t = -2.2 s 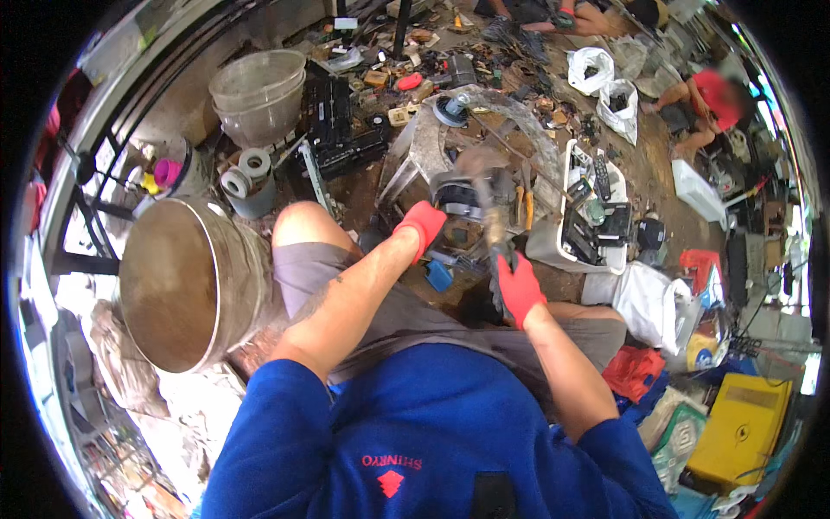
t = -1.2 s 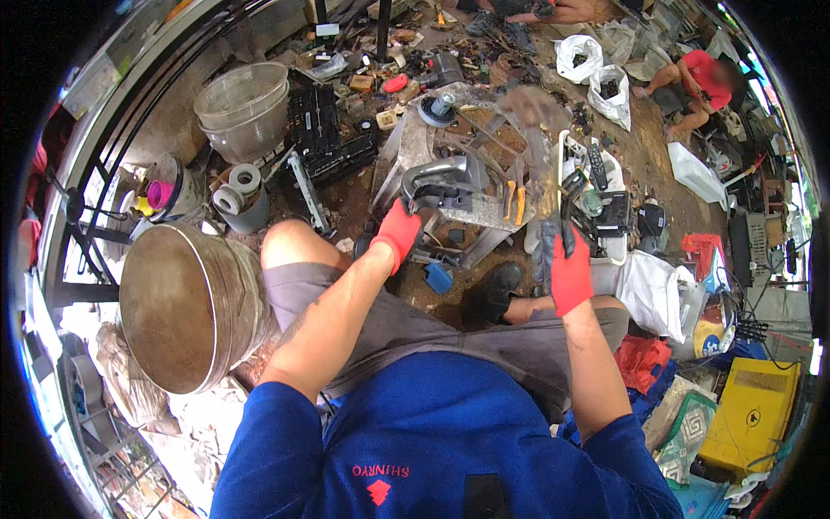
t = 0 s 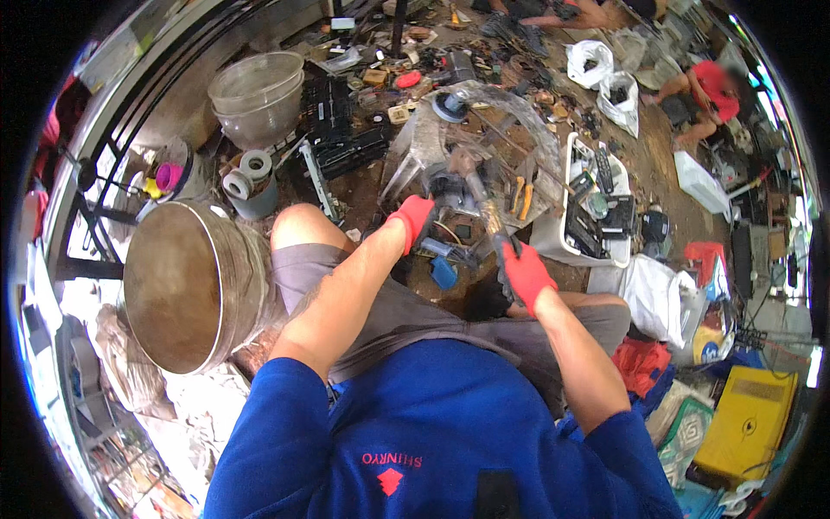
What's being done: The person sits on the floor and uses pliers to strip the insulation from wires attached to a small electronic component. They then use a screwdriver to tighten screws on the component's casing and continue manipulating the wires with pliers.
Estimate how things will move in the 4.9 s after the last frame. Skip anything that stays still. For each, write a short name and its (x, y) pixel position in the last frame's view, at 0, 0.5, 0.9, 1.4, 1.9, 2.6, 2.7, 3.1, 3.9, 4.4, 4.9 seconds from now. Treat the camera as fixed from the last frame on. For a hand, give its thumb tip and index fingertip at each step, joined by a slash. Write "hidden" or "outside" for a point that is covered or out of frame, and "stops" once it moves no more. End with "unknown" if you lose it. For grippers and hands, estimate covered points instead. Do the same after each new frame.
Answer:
rusty claw hammer: (482, 201) (554, 159) (616, 136) (545, 189) (566, 204) stops
grey and black plastic appliance housing with handle: (454, 191) (461, 186) (460, 181) (453, 222) (456, 265) (477, 261) (483, 261) (479, 265) (516, 278) (519, 299) (525, 303)
blue plastic panel with small circuit board and wires: (437, 248) (441, 250) (440, 154) (469, 179) (508, 237) (564, 228) (568, 228) (566, 228) (552, 243) (556, 251) (558, 252)
left hand: (441, 214)/(433, 220) (443, 213)/(437, 222) (434, 205)/(430, 190) (400, 223)/(423, 186) (417, 236)/(442, 214) (437, 246)/(467, 214) (440, 252)/(473, 217) (441, 268)/(471, 219) (505, 281)/(512, 230) (509, 288)/(521, 238) (508, 290)/(524, 242)
right hand: (512, 232)/(524, 224) (540, 236)/(557, 213) (604, 207)/(607, 193) (552, 225)/(571, 221) (499, 264)/(498, 237) (571, 227)/(552, 211) (576, 228)/(555, 208) (571, 230)/(550, 213) (560, 264)/(538, 228) (567, 270)/(536, 232) (570, 272)/(539, 231)

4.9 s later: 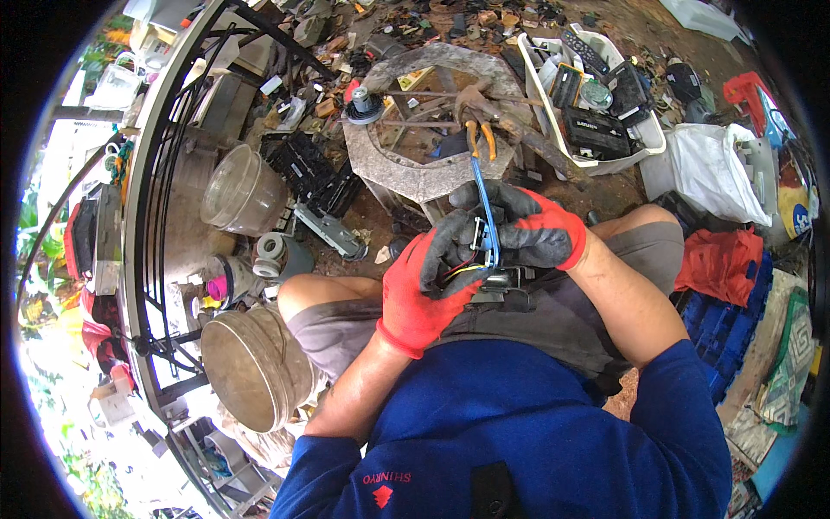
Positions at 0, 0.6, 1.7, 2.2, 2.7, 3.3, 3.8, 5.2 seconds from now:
grey and black plastic appliance housing with handle: (493, 284) (485, 275) (445, 253) (444, 250) (443, 243) (432, 201) (425, 177) (456, 204)
blue plastic panel with small circuit board and wires: (486, 215) (486, 201) (386, 158) hidden hidden hidden (382, 133) (382, 133)
left hand: (471, 276)/(454, 219) (464, 268)/(449, 207) (374, 184)/(386, 175) (384, 216)/(401, 202) (390, 241)/(405, 223) (369, 228)/(385, 207) (395, 236)/(381, 200) (437, 253)/(422, 207)
right hand: (508, 234)/(456, 200) (506, 211)/(464, 185) (476, 235)/(455, 205) (477, 217)/(469, 206) (499, 205)/(472, 191) (509, 226)/(495, 223) (454, 251)/(433, 216) (456, 239)/(453, 223)

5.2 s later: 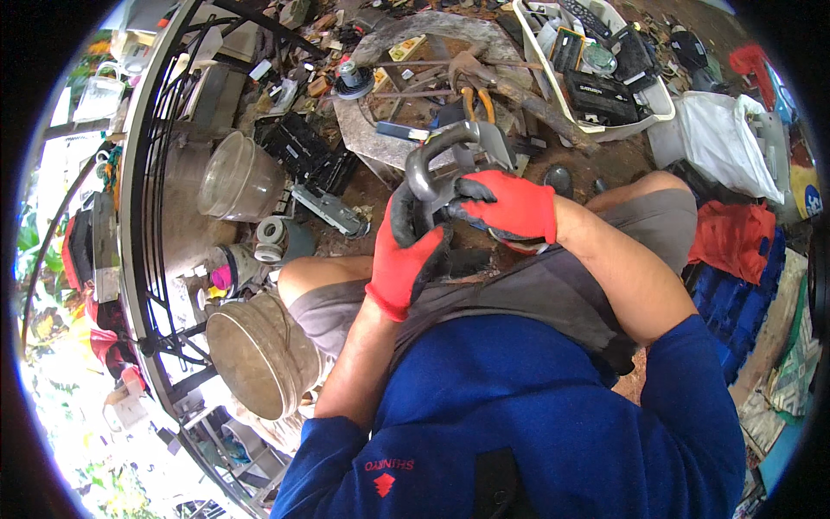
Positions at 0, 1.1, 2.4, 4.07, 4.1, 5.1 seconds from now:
rusty claw hammer: (506, 88) (506, 88) (473, 153) (461, 154) (460, 152) (480, 155)
grey and black plastic appliance housing with handle: (454, 175) (440, 198) (439, 152) (421, 100) (427, 94) (400, 108)
left hand: (436, 228)/(418, 180) (435, 223)/(426, 205) (440, 175)/(439, 176) (412, 172)/(427, 179) (412, 176)/(431, 180) (431, 173)/(440, 177)
right hand: (456, 212)/(452, 195) (471, 204)/(460, 182) (503, 216)/(517, 194) (508, 209)/(515, 180) (512, 210)/(517, 181) (525, 203)/(533, 173)

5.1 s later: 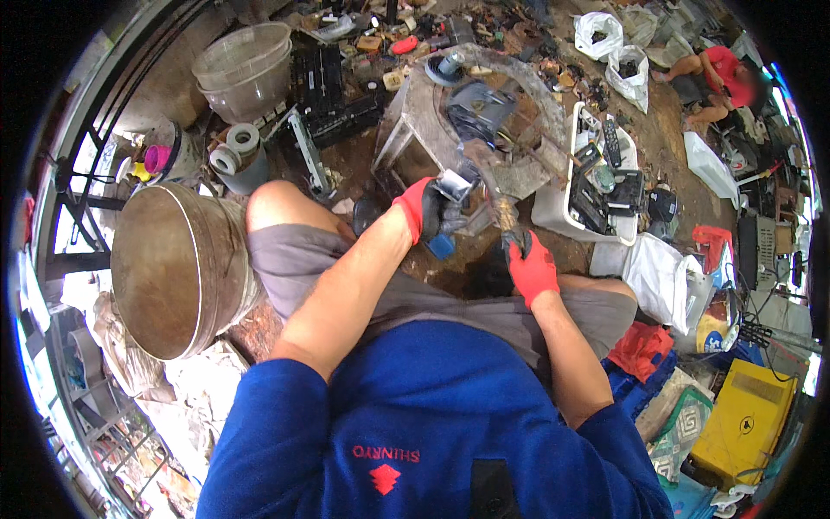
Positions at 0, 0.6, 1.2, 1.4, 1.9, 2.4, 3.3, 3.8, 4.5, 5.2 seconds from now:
rusty claw hammer: (497, 195) (493, 193) (473, 194) (477, 193) (476, 195) (524, 196) (639, 161) (620, 178) (516, 206) (547, 153)
grey and black plastic appliance housing with handle: (477, 119) (469, 115) (506, 190) (513, 179) (505, 190) (479, 193) (478, 204) (482, 197) (505, 154) (472, 145)
left hand: (460, 184)/(466, 192) (441, 185)/(446, 197) (468, 212)/(445, 174) (474, 211)/(453, 186) (451, 215)/(459, 212) (439, 203)/(436, 191) (437, 200)/(432, 189) (439, 195)/(432, 185) (444, 183)/(435, 177) (427, 177)/(425, 183)
right hand: (515, 250)/(530, 231) (510, 241)/(524, 224) (494, 244)/(509, 233) (492, 238)/(499, 235) (489, 245)/(498, 236) (518, 270)/(517, 257) (627, 256)/(616, 238) (603, 279)/(619, 254) (546, 257)/(560, 239) (559, 229)/(564, 211)

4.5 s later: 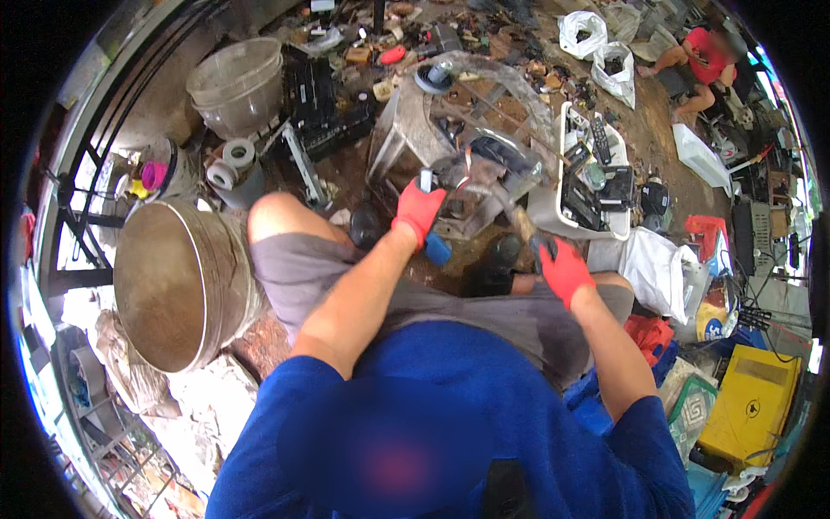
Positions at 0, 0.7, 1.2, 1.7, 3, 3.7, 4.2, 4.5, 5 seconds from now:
rusty claw hammer: (508, 208) (535, 155) (513, 156) (479, 148) (479, 177) (525, 187) (515, 189) (516, 184) (519, 180)
grey and black plastic appliance housing with handle: (495, 158) (464, 151) (461, 163) (455, 169) (444, 180) (394, 126) (360, 140) (356, 132) (380, 156)
left hand: (438, 189)/(428, 184) (420, 184)/(419, 191) (425, 174)/(430, 188) (436, 176)/(448, 180) (427, 196)/(430, 204) (320, 169)/(319, 157) (336, 173)/(318, 159) (367, 187)/(339, 167) (350, 190)/(349, 180)
right hand: (541, 256)/(554, 237) (551, 227)/(555, 210) (533, 235)/(537, 219) (508, 223)/(518, 212) (495, 220)/(501, 211) (544, 226)/(561, 224) (531, 233)/(547, 222) (527, 222)/(545, 206) (533, 221)/(552, 200)

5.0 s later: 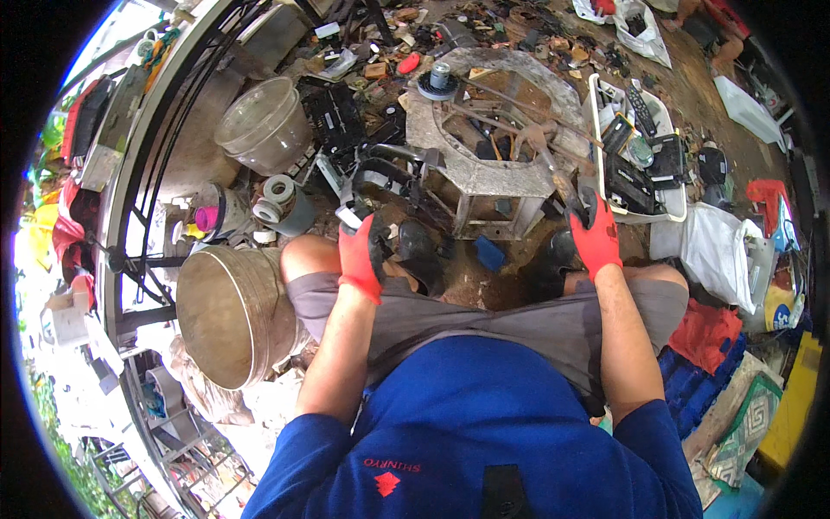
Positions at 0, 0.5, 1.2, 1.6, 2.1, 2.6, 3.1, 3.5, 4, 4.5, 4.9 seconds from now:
grey and black plastic appliance housing with handle: (386, 182) (434, 215) (479, 170) (475, 135) stops
blue plastic panel with small circuit board and wires: hidden hidden hidden hidden hidden hidden hidden (429, 217) (458, 265) (514, 261) (518, 262)
left hand: (374, 214)/(373, 204) (404, 234)/(396, 221) (447, 204)/(445, 186) (461, 186)/(452, 157) (498, 207)/(509, 202) (496, 190)/(497, 172) (474, 201)/(471, 186) (416, 228)/(417, 224) (443, 250)/(446, 252) (493, 275)/(494, 230) (488, 268)/(490, 246)
right hand: (572, 216)/(590, 189) (567, 218)/(578, 192) (536, 287)/(537, 250) (537, 288)/(536, 252) (536, 274)/(531, 249) (536, 271)/(530, 245) (537, 278)/(537, 244) (533, 266)/(538, 246) (504, 298)/(502, 249) (529, 286)/(506, 265) (535, 245)/(513, 260)

